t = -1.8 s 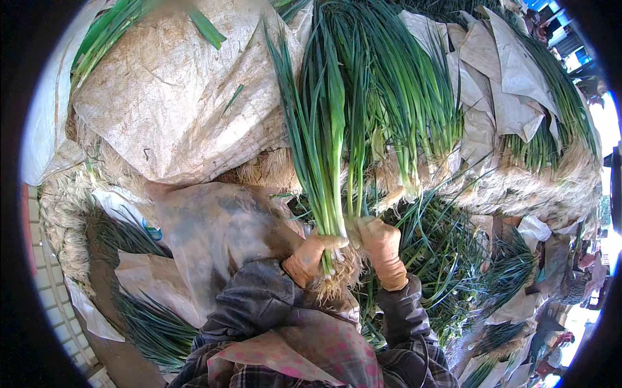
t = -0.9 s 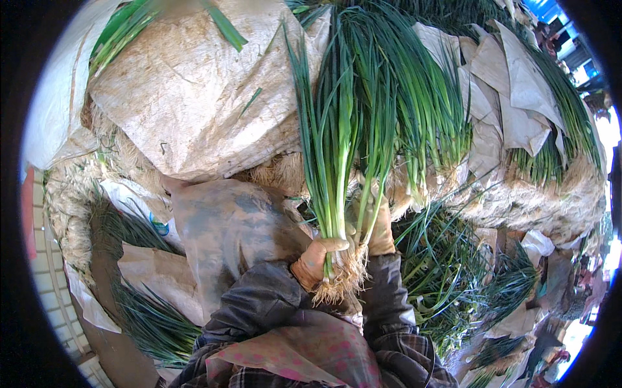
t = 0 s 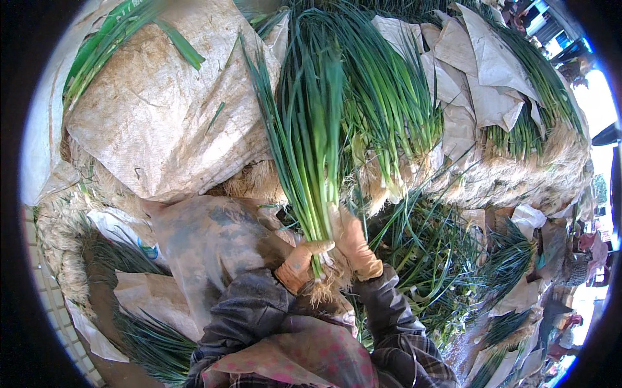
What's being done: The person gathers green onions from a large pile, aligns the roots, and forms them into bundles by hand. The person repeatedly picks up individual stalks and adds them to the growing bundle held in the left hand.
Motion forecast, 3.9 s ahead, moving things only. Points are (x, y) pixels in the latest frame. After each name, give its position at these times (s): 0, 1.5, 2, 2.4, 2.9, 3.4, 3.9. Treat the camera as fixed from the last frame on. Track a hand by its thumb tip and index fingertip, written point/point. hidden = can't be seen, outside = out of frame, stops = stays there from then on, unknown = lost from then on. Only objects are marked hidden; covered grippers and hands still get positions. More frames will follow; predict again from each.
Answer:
green onion stalk: (383, 145) (381, 144) (347, 165) (364, 159) (358, 165) (351, 165) (354, 171)
left hand: (326, 240)/(333, 240) (333, 239)/(340, 220) (328, 239)/(341, 223) (324, 243)/(338, 226) stops
right hand: (329, 206)/(331, 201) (382, 197)/(392, 191) (358, 221)/(351, 228) (361, 199)/(352, 205) (332, 216)/(331, 216) (428, 218)/(428, 222) (368, 207)/(380, 188)

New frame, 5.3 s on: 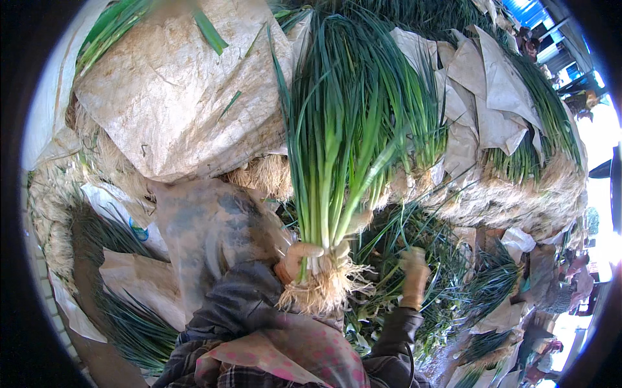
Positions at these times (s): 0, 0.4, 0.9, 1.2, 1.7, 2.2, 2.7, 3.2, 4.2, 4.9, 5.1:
bundle of green onions: (325, 179) (312, 171) (320, 178) (317, 176) (318, 177) (324, 178) (325, 178) (330, 180) (337, 185) (334, 177) (332, 177)
green onion stalk: hidden (382, 157) (368, 178) (368, 174) (368, 173) (370, 178) (371, 179) (370, 186) (370, 193) hidden hidden
left hand: (322, 250)/(349, 239) (325, 251)/(338, 238) (329, 247)/(343, 235) (329, 251)/(340, 236) (327, 247)/(336, 239) (326, 246)/(344, 238) (331, 247)/(343, 239) (328, 248)/(348, 229) (334, 252)/(350, 246) (326, 258)/(349, 256) (324, 260)/(347, 247)
right hand: (418, 251)/(417, 245) (375, 219)/(374, 219) (382, 203)/(389, 187) (443, 178)/(442, 173) (351, 211)/(346, 208) (366, 218)/(349, 219) (359, 199)/(353, 199) (415, 258)/(405, 255) (367, 255)/(364, 242) (356, 216)/(364, 206) (397, 180)/(418, 178)

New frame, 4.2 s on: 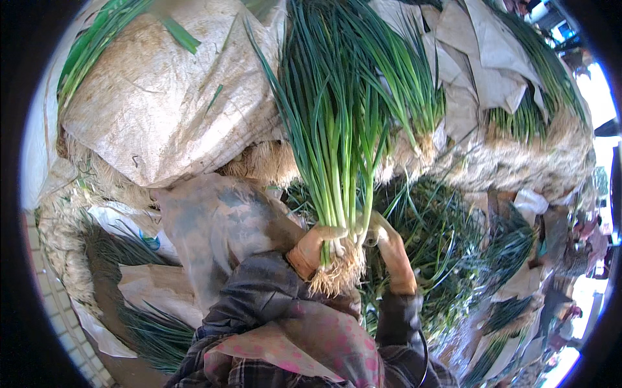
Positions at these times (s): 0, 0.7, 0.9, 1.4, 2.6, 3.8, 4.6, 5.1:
bundle of green onions: (334, 163) (331, 155) (328, 155) (328, 157) (332, 161) (326, 165) (328, 165) (321, 167)
green onion stalk: (397, 109) (397, 109) (395, 102) (381, 131) (369, 156) (366, 163) (367, 165) hidden
left hand: (340, 232)/(357, 224) (333, 240)/(357, 234) (330, 242)/(354, 225) (336, 232)/(360, 215) (339, 229)/(355, 215) (331, 234)/(346, 221) (327, 238)/(349, 228) (329, 252)/(334, 230)
right hand: (376, 232)/(373, 218) (360, 192)/(367, 181) (398, 150)/(420, 146) (381, 185)/(365, 194) (442, 227)/(428, 222) (425, 244)/(424, 239) (442, 243)/(440, 238) (341, 198)/(339, 184)

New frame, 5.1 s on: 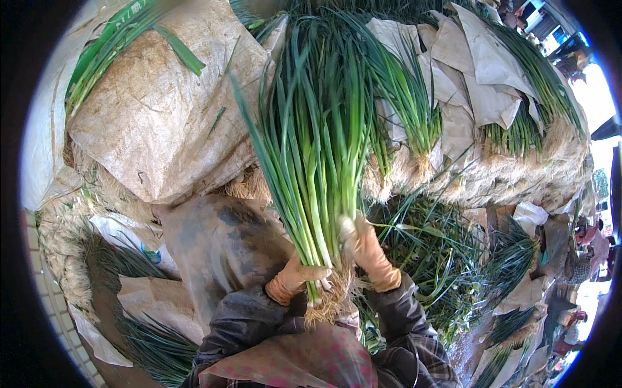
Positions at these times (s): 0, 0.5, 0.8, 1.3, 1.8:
green onion stalk: (380, 145) (379, 143) (372, 180) (366, 180) (368, 187)
left hand: (326, 271)/(332, 250) (326, 262)/(346, 243) (328, 253)/(352, 241) (329, 254)/(354, 243) (324, 256)/(342, 248)
right hand: (338, 218)/(336, 205) (379, 190)/(377, 197) (365, 247)/(364, 244) (368, 186)/(362, 190) (368, 232)/(373, 239)

